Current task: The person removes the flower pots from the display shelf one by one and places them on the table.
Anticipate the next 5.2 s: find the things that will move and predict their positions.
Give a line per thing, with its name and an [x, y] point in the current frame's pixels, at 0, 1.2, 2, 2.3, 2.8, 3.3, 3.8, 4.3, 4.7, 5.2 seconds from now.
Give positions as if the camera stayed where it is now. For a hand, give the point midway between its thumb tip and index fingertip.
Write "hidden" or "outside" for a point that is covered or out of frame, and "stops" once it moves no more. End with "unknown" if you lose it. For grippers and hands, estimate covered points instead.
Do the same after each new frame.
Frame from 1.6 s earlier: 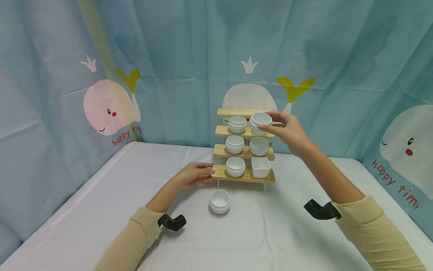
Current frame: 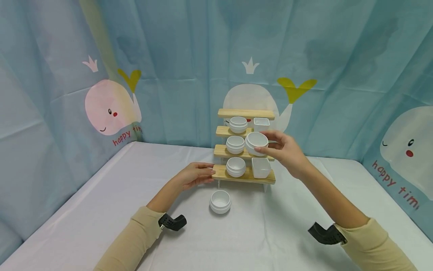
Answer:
round white flower pot: [256, 144] [255, 161] [252, 176] [251, 179] [249, 184] [248, 189] [246, 192] [246, 196] [246, 200] [245, 203]
right hand: [254, 142] [252, 161] [250, 175] [248, 179] [247, 184] [246, 188] [244, 192] [243, 196] [242, 200] [242, 203]

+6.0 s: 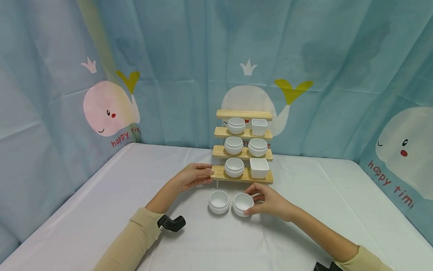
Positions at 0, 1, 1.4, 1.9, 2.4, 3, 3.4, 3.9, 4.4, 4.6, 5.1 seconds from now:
right hand: [240, 205] [242, 198] [245, 193] [248, 185] [251, 178] [248, 167] [247, 158] [246, 148] [245, 139] [244, 137] [241, 131]

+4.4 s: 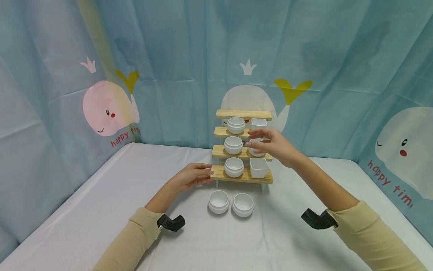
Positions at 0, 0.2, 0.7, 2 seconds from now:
right hand: [244, 139] [244, 137] [240, 131] [235, 124]

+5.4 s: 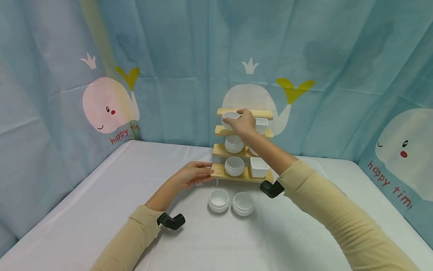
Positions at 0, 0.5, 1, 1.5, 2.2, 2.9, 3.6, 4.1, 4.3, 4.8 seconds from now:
round white flower pot: [231, 120] [233, 120] [235, 122] [237, 125] [240, 130] [246, 135] [251, 139] [255, 144] [257, 146] [263, 154]
right hand: [227, 114] [229, 114] [230, 117] [232, 122] [236, 126] [241, 130] [247, 135] [251, 141] [253, 143] [260, 151]

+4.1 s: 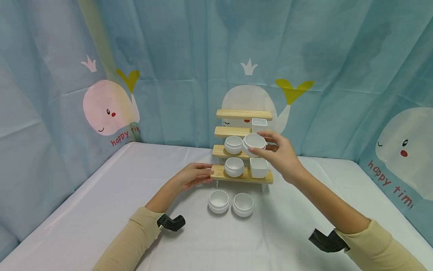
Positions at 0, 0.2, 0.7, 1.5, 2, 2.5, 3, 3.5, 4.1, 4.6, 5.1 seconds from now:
round white flower pot: [254, 145] [256, 147] [262, 154] [268, 167] [269, 175] [270, 183] [271, 190] [271, 196] [270, 201] [269, 205] [270, 207]
right hand: [250, 141] [252, 144] [259, 151] [264, 165] [266, 174] [266, 181] [268, 188] [267, 195] [266, 200] [264, 204] [265, 207]

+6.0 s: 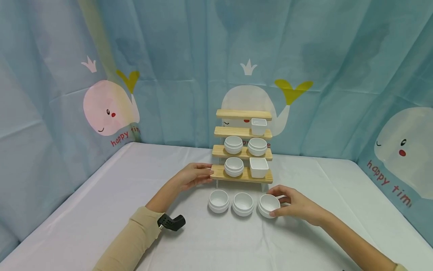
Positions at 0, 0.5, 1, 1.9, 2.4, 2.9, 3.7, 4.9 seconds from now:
right hand: [265, 206] [265, 205] [268, 201] [273, 190] [275, 185] [274, 179] [275, 162] [272, 142]

